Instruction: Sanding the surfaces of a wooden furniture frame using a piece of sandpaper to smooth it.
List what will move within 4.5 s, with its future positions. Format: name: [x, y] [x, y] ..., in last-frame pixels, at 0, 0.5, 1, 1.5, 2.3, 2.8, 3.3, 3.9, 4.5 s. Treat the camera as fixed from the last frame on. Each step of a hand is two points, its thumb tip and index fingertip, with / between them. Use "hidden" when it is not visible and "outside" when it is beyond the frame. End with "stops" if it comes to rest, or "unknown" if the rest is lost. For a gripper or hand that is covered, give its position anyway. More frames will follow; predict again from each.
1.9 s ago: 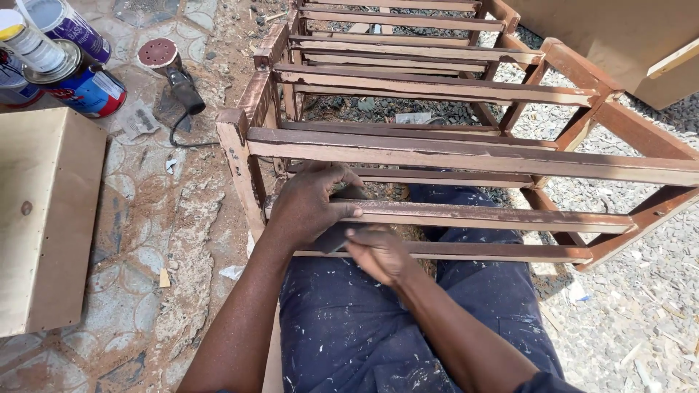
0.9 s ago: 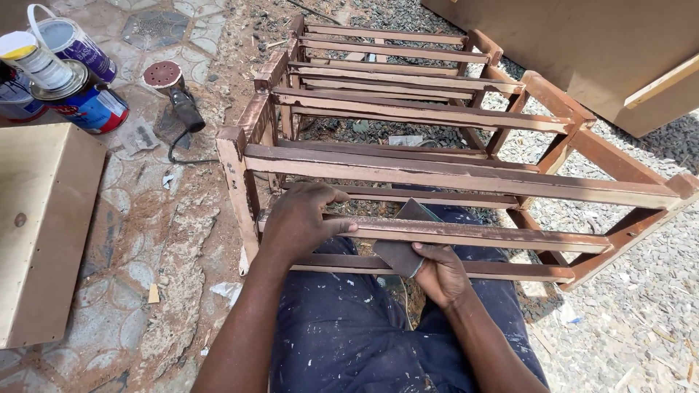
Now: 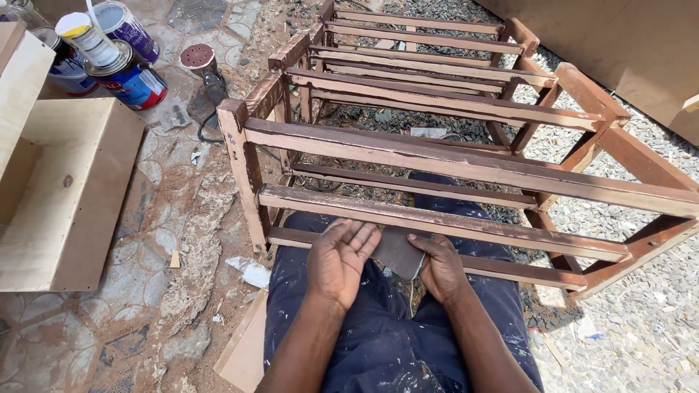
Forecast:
dark sandpaper sheet: [400, 251] [399, 252] [316, 233] [301, 241] [290, 257] [310, 241] [313, 242] [395, 257] [399, 258]
brown slatted wooden frame: [450, 168] [450, 167] [432, 165] [424, 161] [425, 157] [428, 160] [430, 160] [446, 163] [447, 163]
left hand: [347, 224]/[347, 219] [295, 219]/[303, 216] [309, 207]/[308, 194] [307, 208]/[303, 195] [309, 210]/[304, 197] [310, 211]/[306, 196] [313, 212]/[306, 198] [275, 211]/[280, 207] [331, 216]/[338, 214]
right hand: [414, 242]/[411, 231] [415, 247]/[410, 235] [328, 232]/[332, 232] [309, 231]/[304, 223] [292, 245]/[286, 223] [318, 237]/[313, 219] [320, 240]/[318, 219] [409, 257]/[408, 240] [412, 250]/[407, 238]

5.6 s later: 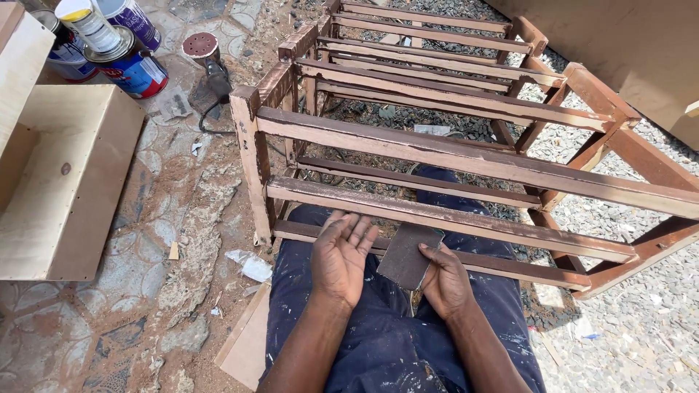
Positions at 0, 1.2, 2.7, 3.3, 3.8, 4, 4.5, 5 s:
dark sandpaper sheet: [410, 254] [365, 238] [328, 216] [350, 228] [311, 211] [333, 224] [344, 227] [305, 208]
brown slatted wooden frame: [459, 157] [458, 157] [444, 153] [447, 152] [451, 153] [451, 155] [453, 157] [461, 160]
left hand: [346, 221]/[346, 203] [349, 229]/[350, 230] [322, 221]/[314, 215] [340, 224]/[339, 216] [308, 219]/[299, 208] [325, 228]/[315, 214] [343, 232]/[331, 217] [303, 219]/[293, 204]
right hand: [423, 246]/[419, 235] [422, 238]/[414, 237] [381, 275]/[390, 235] [380, 277]/[393, 235] [376, 272]/[390, 233] [378, 272]/[390, 233] [377, 276]/[390, 236] [384, 274]/[394, 234]

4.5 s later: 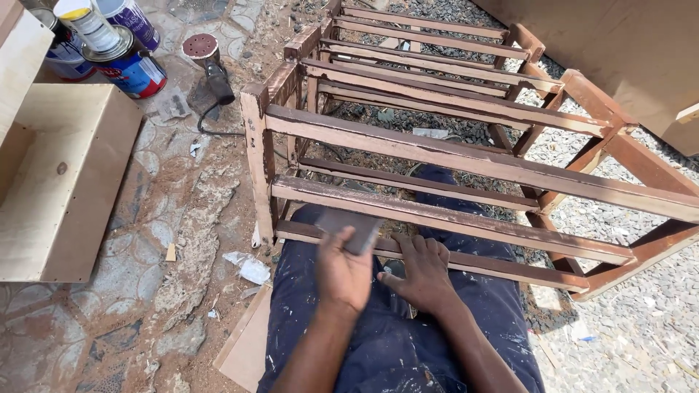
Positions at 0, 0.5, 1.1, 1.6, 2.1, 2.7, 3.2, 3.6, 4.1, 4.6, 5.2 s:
dark sandpaper sheet: [349, 227] [310, 208] [382, 235] [338, 212] [327, 216] [411, 252] [463, 273] [478, 266] [493, 231] [354, 198] [336, 197]
brown slatted wooden frame: [459, 159] [467, 163] [474, 161] [480, 162] [481, 162] [478, 161] [475, 159] [473, 161] [459, 154] [458, 156] [451, 156]
left hand: [349, 232]/[336, 217] [309, 219]/[299, 204] [379, 239]/[367, 223] [338, 222]/[327, 208] [327, 225]/[315, 211] [397, 263]/[396, 247] [372, 212]/[371, 214] [357, 203]/[362, 210] [280, 202]/[329, 179] [283, 203]/[324, 193] [288, 205]/[325, 200]
right hand: [381, 277]/[394, 237] [389, 275]/[399, 235] [391, 276]/[404, 244] [393, 282]/[402, 235] [398, 274]/[403, 230] [431, 273]/[423, 247] [484, 272]/[469, 267] [497, 258]/[495, 254] [470, 225]/[526, 190] [340, 211]/[351, 162] [322, 206]/[333, 161]

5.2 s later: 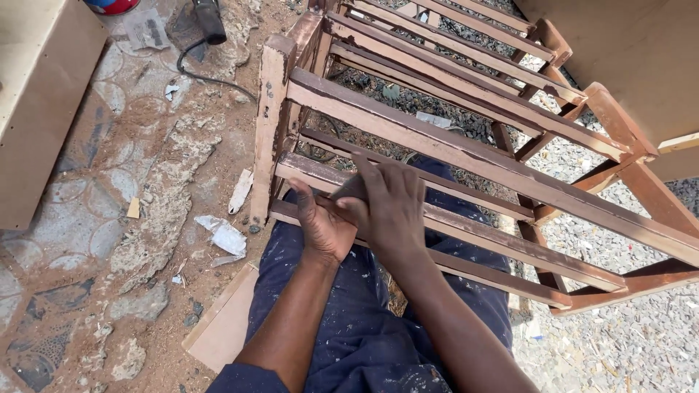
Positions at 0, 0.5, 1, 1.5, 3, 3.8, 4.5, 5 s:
dark sandpaper sheet: [352, 192] [505, 243] [432, 223] [364, 201] [360, 189] [362, 196] [387, 207] [491, 257]
left hand: [289, 188]/[330, 187] [285, 185]/[335, 169] [286, 187]/[328, 169] [285, 177]/[325, 185] [291, 188]/[328, 165] [294, 189]/[320, 164] [285, 181]/[318, 156] [291, 185]/[326, 166]
right hand: [333, 199]/[355, 150] [477, 246]/[519, 211] [413, 235]/[440, 193] [344, 208]/[365, 171] [336, 196]/[367, 162] [338, 201]/[369, 172] [361, 217]/[399, 179] [464, 254]/[520, 220]

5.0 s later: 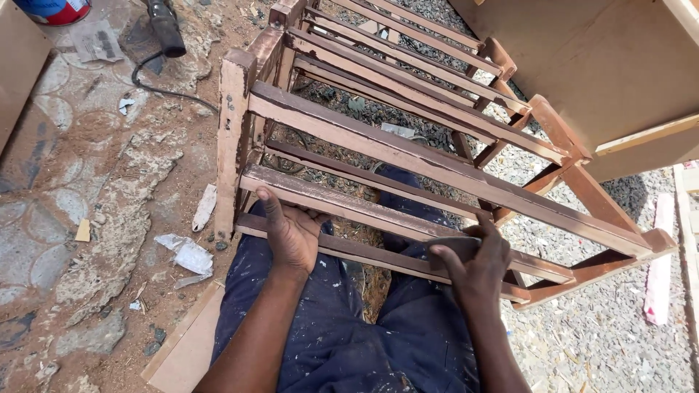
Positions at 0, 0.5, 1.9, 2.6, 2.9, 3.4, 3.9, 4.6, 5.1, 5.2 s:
dark sandpaper sheet: [453, 251] [472, 256] [581, 282] [471, 290] [455, 270] [464, 249] [432, 245] [382, 233] [439, 251] [462, 257]
brown slatted wooden frame: [442, 166] [464, 172] [470, 174] [466, 178] [468, 179] [462, 177] [467, 168] [472, 173] stops
left hand: [256, 192]/[292, 172] [353, 205]/[360, 219] [423, 229]/[417, 207] [430, 223]/[375, 222] [434, 220]/[375, 221] [414, 199]/[375, 206] [420, 192]/[382, 193] [433, 215]/[409, 206] [432, 213]/[395, 214] [433, 215]/[392, 216]
right hand: [429, 250]/[477, 215] [452, 250]/[484, 230] [589, 284]/[591, 272] [488, 300]/[480, 283] [491, 278]/[478, 266] [473, 266]/[484, 263] [437, 247]/[450, 246] [395, 240]/[401, 224] [452, 256]/[456, 242] [472, 263]/[475, 251]

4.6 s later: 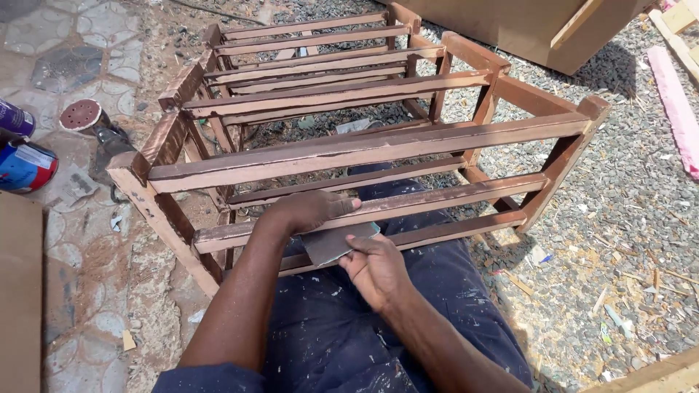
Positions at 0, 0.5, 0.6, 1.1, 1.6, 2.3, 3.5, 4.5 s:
dark sandpaper sheet: [337, 240] [394, 230] [419, 224] [357, 236] [339, 241] [403, 224] [385, 229] [420, 215]
left hand: [359, 206]/[348, 205] [360, 204]/[342, 218] [361, 205]/[340, 220] [370, 206]/[340, 203] [360, 201]/[332, 188] [366, 200]/[340, 194] [368, 209]/[363, 190] [343, 188]/[335, 175]
right hand: [351, 241]/[351, 223] [406, 229]/[407, 214] [428, 226]/[428, 213] [364, 233]/[370, 218] [354, 238]/[354, 224] [412, 223]/[418, 209] [394, 231]/[398, 219] [418, 229]/[426, 204]

